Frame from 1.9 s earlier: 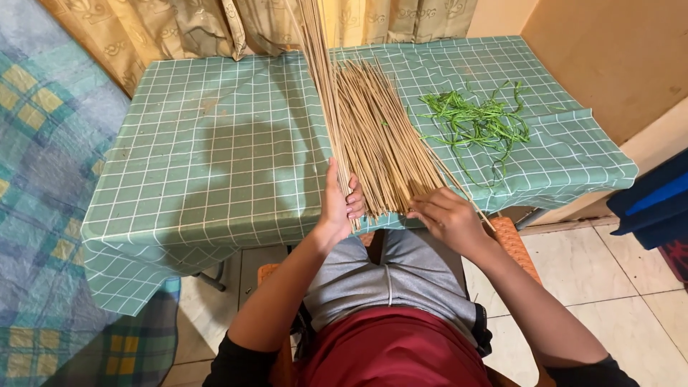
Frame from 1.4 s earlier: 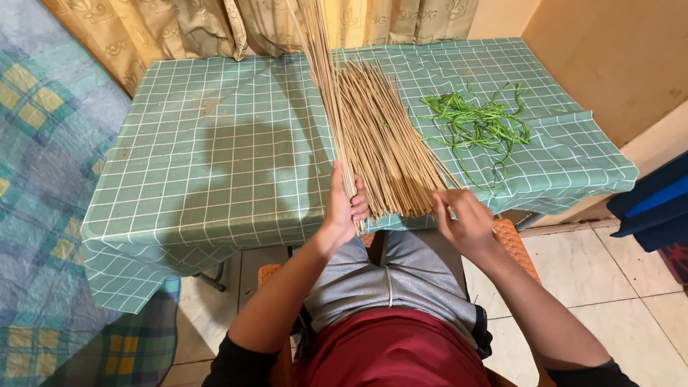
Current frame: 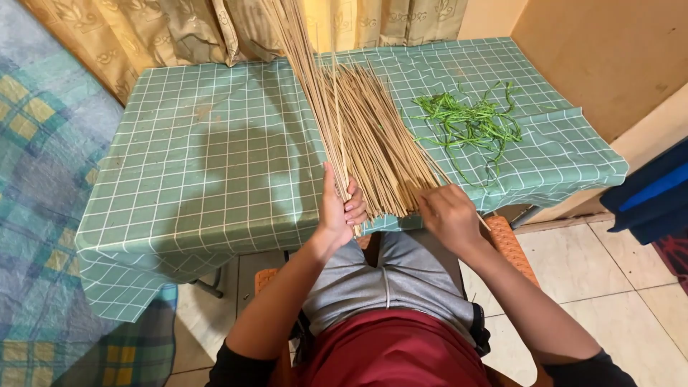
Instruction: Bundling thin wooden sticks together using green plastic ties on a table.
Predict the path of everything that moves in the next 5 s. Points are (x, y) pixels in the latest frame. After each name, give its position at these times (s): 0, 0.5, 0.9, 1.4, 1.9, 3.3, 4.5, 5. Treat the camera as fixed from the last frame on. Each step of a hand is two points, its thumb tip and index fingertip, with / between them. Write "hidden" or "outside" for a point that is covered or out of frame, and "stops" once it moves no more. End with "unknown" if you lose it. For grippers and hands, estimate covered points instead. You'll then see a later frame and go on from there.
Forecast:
bundle of thin wooden sticks: (325, 118) (327, 118) (335, 123) (353, 121) (361, 123) (339, 119) (340, 120) (346, 133)
single thin wooden stick: (444, 176) (444, 176) (444, 176) (444, 176) (444, 176) (435, 157) (411, 207) (385, 273)
left hand: (323, 165)/(351, 193) (327, 166)/(353, 195) (349, 169)/(370, 191) (368, 175)/(375, 193) (349, 177)/(378, 205) (339, 171)/(361, 198) (363, 175)/(367, 188) (368, 184)/(380, 190)
right hand: (420, 197)/(422, 201) (425, 196)/(426, 201) (421, 217)/(420, 223) (377, 258)/(377, 259) (374, 250)/(376, 247) (426, 190)/(430, 168) (413, 207)/(407, 206) (378, 271)/(382, 269)

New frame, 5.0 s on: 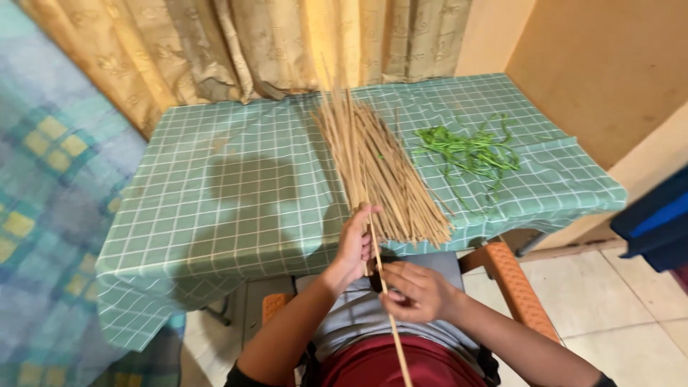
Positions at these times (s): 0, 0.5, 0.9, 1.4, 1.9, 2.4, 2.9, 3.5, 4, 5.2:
bundle of thin wooden sticks: (349, 161) (346, 149) (298, 143) (302, 146) (326, 142) (328, 145) (335, 149) (334, 154) (323, 149) (344, 155)
single thin wooden stick: (385, 290) (379, 254) (334, 196) hidden hidden hidden hidden hidden hidden hidden
left hand: (370, 208)/(382, 214) (369, 200)/(374, 220) (331, 187)/(347, 206) (317, 195)/(346, 215) (333, 196)/(356, 223) (345, 194)/(366, 214) (368, 199)/(372, 225) (337, 197)/(364, 230) (327, 193)/(354, 225) (353, 197)/(370, 231)
right hand: (381, 292)/(384, 289) (390, 265)/(380, 256) (374, 301)/(374, 285) (381, 281)/(388, 280) (406, 234)/(423, 242) (418, 225)/(415, 238) (376, 268)/(385, 274) (375, 275)/(389, 272) (405, 241)/(400, 234) (376, 280)/(387, 266)

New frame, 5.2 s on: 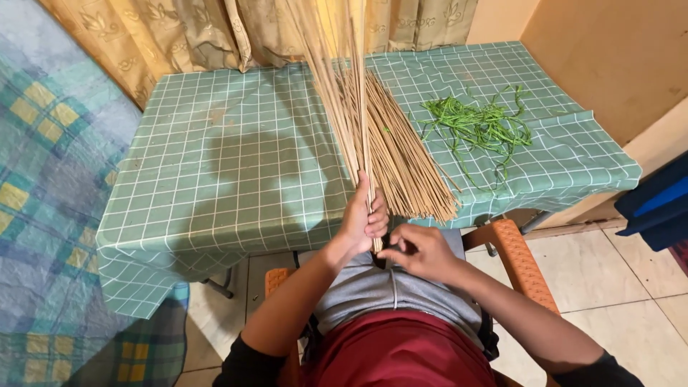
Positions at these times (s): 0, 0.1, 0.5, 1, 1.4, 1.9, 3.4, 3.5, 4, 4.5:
bundle of thin wooden sticks: (349, 129) (350, 130) (326, 128) (332, 124) (328, 122) (333, 123) (348, 138) (348, 138) (350, 138) (333, 136)
left hand: (358, 174)/(376, 210) (348, 175)/(377, 211) (333, 173)/(364, 204) (335, 175)/(362, 206) (335, 174)/(362, 204) (337, 174)/(362, 206) (389, 186)/(373, 218) (388, 188)/(373, 217) (380, 179)/(372, 213) (370, 177)/(364, 206)
right hand: (381, 260)/(392, 245) (377, 263)/(389, 247) (382, 248)/(399, 237) (421, 211)/(430, 199) (436, 198)/(432, 193) (443, 190)/(437, 183) (379, 261)/(389, 249) (381, 264)/(389, 253) (407, 223)/(418, 219) (437, 196)/(434, 197)

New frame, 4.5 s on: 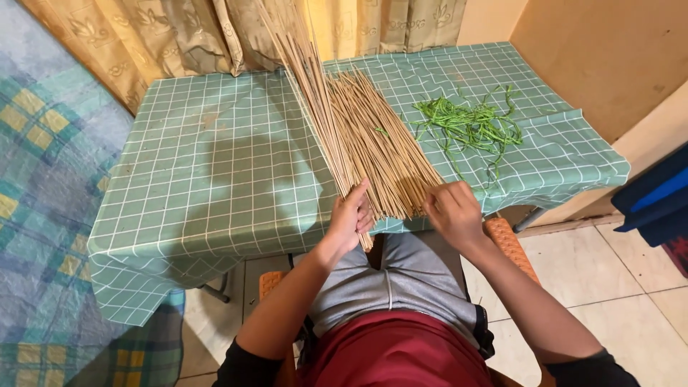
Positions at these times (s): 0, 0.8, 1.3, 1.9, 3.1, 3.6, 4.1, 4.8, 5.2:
bundle of thin wooden sticks: (326, 138) (311, 134) (333, 137) (328, 137) (315, 133) (298, 134) (332, 139) (318, 140) (324, 140)
right hand: (431, 195)/(428, 196) (376, 258)/(376, 259) (379, 255)/(387, 243) (411, 214)/(405, 208) (374, 264)/(368, 257) (380, 244)/(383, 222) (389, 237)/(394, 238) (428, 198)/(434, 198) (431, 191)/(426, 190)

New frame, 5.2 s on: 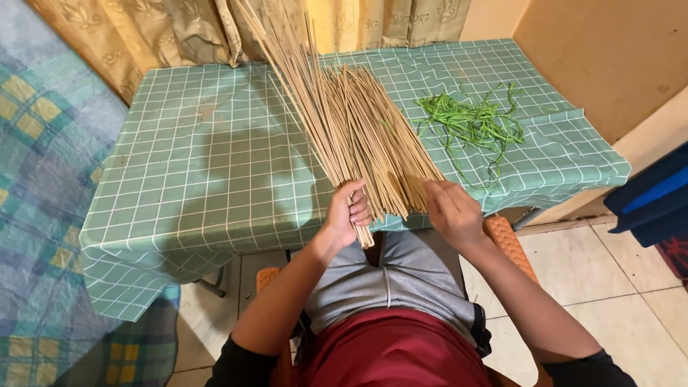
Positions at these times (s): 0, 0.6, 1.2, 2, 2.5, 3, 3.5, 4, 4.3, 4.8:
bundle of thin wooden sticks: (324, 134) (320, 134) (311, 132) (344, 135) (346, 136) (337, 139) (330, 131) (290, 121) (281, 174) (287, 191)
left hand: (362, 179)/(353, 199) (363, 174)/(372, 191) (358, 172)/(354, 202) (385, 191)/(368, 215) (383, 190)/(366, 214) (377, 184)/(363, 210) (378, 184)/(364, 212) (388, 192)/(386, 220) (378, 191)/(386, 205) (372, 197)/(391, 202)
right hand: (431, 188)/(426, 187) (398, 238)/(392, 236) (376, 261)/(378, 256) (375, 268)/(381, 251) (376, 261)/(382, 252) (373, 264)/(386, 250) (372, 263)/(386, 248) (377, 256)/(378, 249) (398, 233)/(401, 235) (423, 223)/(419, 213)

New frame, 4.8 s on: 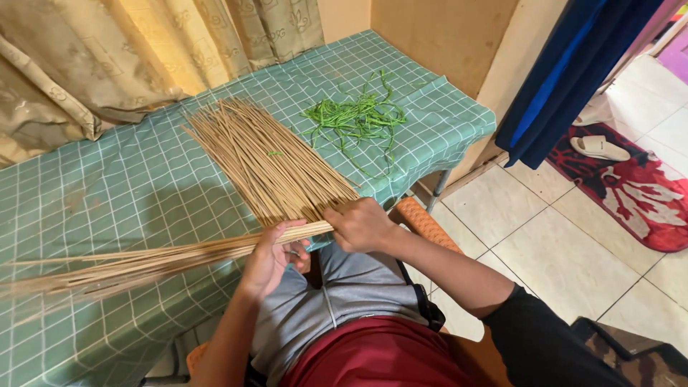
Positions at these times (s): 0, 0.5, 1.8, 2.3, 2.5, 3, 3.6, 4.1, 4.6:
bundle of thin wooden sticks: (183, 258) (176, 263) (152, 265) (170, 254) (157, 256) (121, 268) (196, 254) (190, 251) (153, 249)
green plastic tie: hidden hidden (328, 197) (243, 217) (240, 216) (291, 176) (278, 191) (270, 205) (286, 214)
left hand: (279, 226)/(303, 222) (268, 224)/(292, 220) (237, 220)/(269, 214) (262, 223)/(290, 225) (251, 223)/(281, 225) (211, 217)/(244, 210) (251, 215)/(280, 209) (248, 214)/(278, 208) (268, 222)/(288, 221)
right hand: (338, 231)/(331, 223) (366, 164)/(372, 154) (362, 186)/(359, 186) (285, 214)/(266, 214) (288, 211)/(283, 217) (351, 144)/(348, 152) (302, 216)/(299, 218) (289, 247)/(295, 264) (312, 208)/(313, 207)

